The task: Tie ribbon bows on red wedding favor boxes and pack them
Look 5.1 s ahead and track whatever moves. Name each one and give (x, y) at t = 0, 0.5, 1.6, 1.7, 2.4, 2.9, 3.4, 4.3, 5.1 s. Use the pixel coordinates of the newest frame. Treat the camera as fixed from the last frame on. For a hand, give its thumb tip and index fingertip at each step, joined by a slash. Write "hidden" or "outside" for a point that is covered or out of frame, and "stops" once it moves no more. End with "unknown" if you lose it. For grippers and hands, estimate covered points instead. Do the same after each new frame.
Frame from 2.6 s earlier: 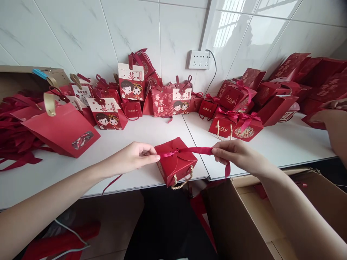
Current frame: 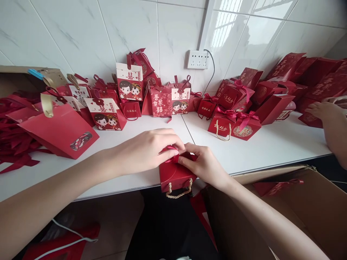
left hand: (177, 151)/(181, 155) (172, 159)/(174, 160) (178, 155)/(182, 161) (178, 155)/(183, 162) (179, 155)/(183, 165) (175, 155)/(180, 162) (176, 154)/(182, 157) (176, 156)/(181, 163) (164, 160)/(161, 167)
right hand: (177, 158)/(173, 159) (178, 155)/(181, 153) (183, 158)/(181, 158) (183, 156)/(180, 158) (183, 155)/(182, 158) (184, 159)/(183, 161) (182, 159)/(177, 163) (193, 155)/(192, 160) (194, 167)/(211, 182)

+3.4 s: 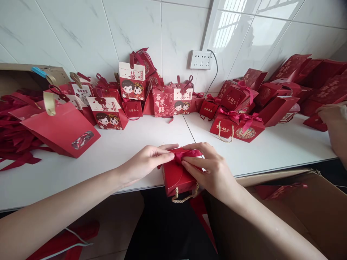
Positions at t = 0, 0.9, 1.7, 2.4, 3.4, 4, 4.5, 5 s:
left hand: (178, 155)/(184, 159) (179, 157)/(183, 164) (166, 160)/(163, 168) (165, 163)/(156, 171) (175, 161)/(174, 161) (180, 163)/(182, 166) stops
right hand: (185, 160)/(179, 164) (196, 156)/(194, 162) (197, 169)/(213, 184) (192, 167)/(201, 173) (171, 155)/(170, 157) (174, 140)/(176, 144) (200, 161)/(205, 170) (193, 137)/(194, 146)

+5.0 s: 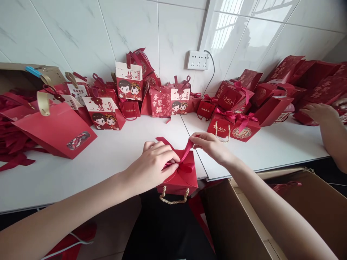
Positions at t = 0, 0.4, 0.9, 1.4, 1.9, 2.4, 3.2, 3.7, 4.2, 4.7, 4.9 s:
red favor box with gold rope handles and ribbon: (179, 173) (180, 173) (177, 171) (177, 171) (177, 172) (177, 172) (175, 168) (176, 160) (177, 158) (182, 162) (181, 158)
left hand: (175, 162)/(176, 165) (175, 162)/(176, 159) (168, 162)/(156, 170) (166, 160)/(153, 169) (165, 160)/(153, 168) (168, 143)/(164, 150) (159, 148)/(155, 157) outside (164, 164)/(158, 176) (171, 177)/(163, 189) (161, 159)/(160, 157)
right hand: (189, 137)/(191, 146) (200, 138)/(204, 149) (184, 161)/(198, 176) (192, 167)/(203, 173) (195, 166)/(203, 172) (192, 145)/(191, 149) (194, 159)/(197, 147) (204, 147)/(207, 136) (186, 172)/(197, 171) (193, 165)/(200, 180) (195, 162)/(199, 174)

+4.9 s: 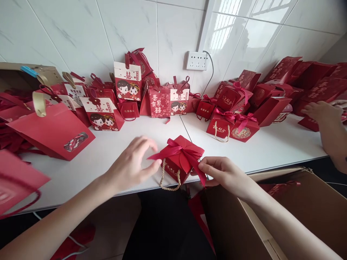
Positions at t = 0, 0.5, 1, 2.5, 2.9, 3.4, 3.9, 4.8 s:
red favor box with gold rope handles and ribbon: (181, 159) (188, 158) (188, 158) (188, 158) (190, 157) (215, 162) (206, 169) (208, 169)
left hand: (161, 160)/(159, 158) (184, 168)/(183, 146) (177, 151)/(172, 137) (170, 149)/(168, 165) (177, 146)/(174, 152) (202, 162)/(198, 169) (191, 155)/(184, 166) (212, 157)/(213, 158)
right hand: (195, 164)/(199, 176) (198, 167)/(206, 182) (212, 188)/(217, 197) (208, 155)/(204, 145) (194, 176)/(202, 134) (211, 183)/(237, 138) (231, 150)/(229, 172) (221, 157)/(218, 162)

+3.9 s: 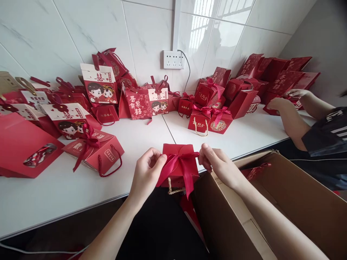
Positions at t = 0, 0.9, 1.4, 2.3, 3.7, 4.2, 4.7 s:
red favor box with gold rope handles and ribbon: (179, 165) (182, 165) (181, 165) (181, 167) (204, 175) (214, 177) (250, 171)
left hand: (166, 154)/(160, 165) (187, 153)/(188, 154) (183, 153)/(183, 158) (189, 148)/(189, 149) (209, 201)/(216, 216) (222, 207)/(228, 226) (209, 165)/(208, 168)
right hand: (201, 143)/(203, 165) (193, 151)/(193, 157) (192, 148)/(194, 159) (204, 146)/(205, 155) (203, 193)/(238, 151) (211, 194)/(247, 155) (290, 205)/(263, 159)

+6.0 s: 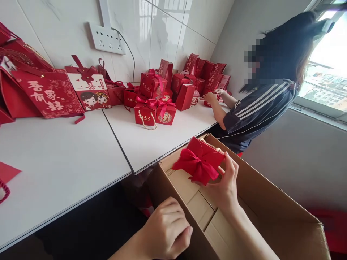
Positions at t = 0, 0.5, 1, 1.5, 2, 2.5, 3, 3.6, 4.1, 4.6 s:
red favor box with gold rope handles and ribbon: (203, 160) (202, 173) (210, 173) (215, 174) (188, 175) (172, 175) (165, 180) stops
red favor box with printed characters, red cords and ribbon: (6, 176) (6, 176) (6, 176) (6, 176) (6, 176) (6, 176) (6, 176) (19, 184) (88, 168) (83, 167)
left hand: (187, 224)/(187, 235) (189, 183)/(193, 185) (179, 168)/(183, 169) (169, 175)/(173, 181) (168, 182)/(168, 169) (167, 181)/(169, 169) outside outside (30, 167)/(52, 178) (13, 177)/(21, 193)
right hand: (194, 177)/(227, 152) (193, 187)/(225, 162) (200, 192)/(230, 159) (234, 174)/(211, 174) unknown

